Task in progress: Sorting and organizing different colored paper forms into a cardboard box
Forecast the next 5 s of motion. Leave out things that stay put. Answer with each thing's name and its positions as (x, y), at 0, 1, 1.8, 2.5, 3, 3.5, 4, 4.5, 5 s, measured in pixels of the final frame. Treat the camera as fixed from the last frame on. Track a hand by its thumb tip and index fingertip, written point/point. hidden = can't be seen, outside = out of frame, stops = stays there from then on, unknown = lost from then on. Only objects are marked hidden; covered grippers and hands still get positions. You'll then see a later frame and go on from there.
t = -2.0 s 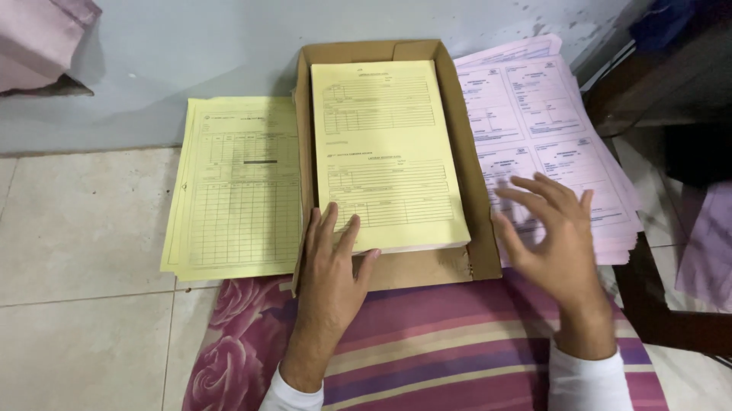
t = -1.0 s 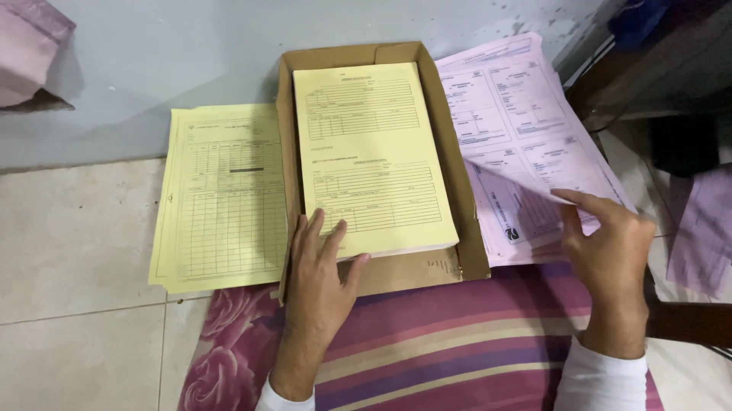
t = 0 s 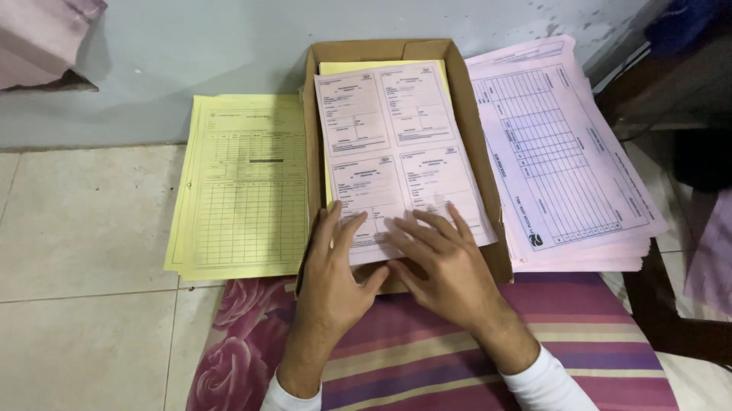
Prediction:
yellow grid form with dark bar: (246, 180) (246, 180) (246, 180) (244, 183) (326, 160) (376, 174) (394, 157) (399, 155) (401, 153)
left hand: (386, 271)/(366, 211) (375, 255)/(367, 223) (302, 243)/(238, 206) (218, 245)/(217, 210) (340, 232)/(339, 219) (402, 259)/(417, 227) (402, 263)/(376, 220) (397, 260)/(373, 220) (388, 256)/(363, 224)
right hand: (393, 262)/(388, 237) (436, 256)/(437, 219) (426, 252)/(434, 216) (429, 254)/(434, 220) (431, 254)/(437, 209) (448, 242)/(458, 207) (472, 246)/(461, 218) (444, 261)/(458, 218) (447, 259)/(462, 218)

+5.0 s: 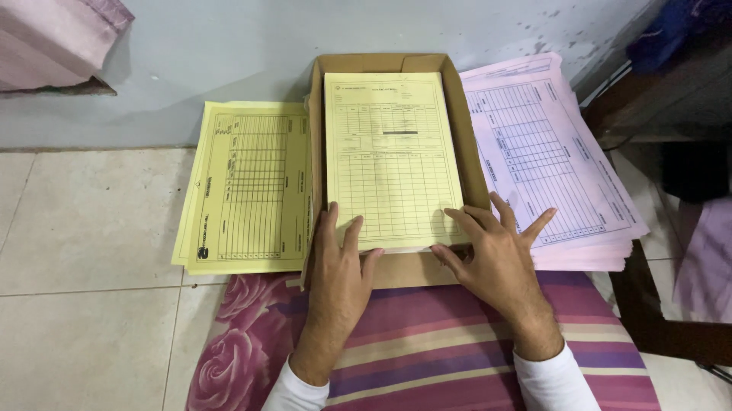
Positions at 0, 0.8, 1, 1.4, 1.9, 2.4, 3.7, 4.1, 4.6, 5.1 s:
pink form with blue table and logo: (538, 160) (538, 160) (540, 161) (544, 149) (457, 158) (414, 180) (374, 173) (338, 177) stops
left hand: (379, 249)/(357, 219) (377, 251)/(357, 219) (378, 249)/(357, 219) (378, 248)/(357, 218) (381, 255)/(345, 194) (377, 272)/(361, 232) (325, 271)/(308, 229) (257, 267)/(208, 225) (228, 266)/(218, 229) (146, 266)/(132, 246)
right hand: (435, 253)/(449, 215) (516, 246)/(530, 193) (515, 248)/(529, 197) (595, 224)/(581, 194) (435, 245)/(422, 220) (403, 283)/(402, 230) (424, 275)/(421, 241) (401, 286)/(399, 255) (400, 285)/(398, 253) (398, 294)/(399, 256)

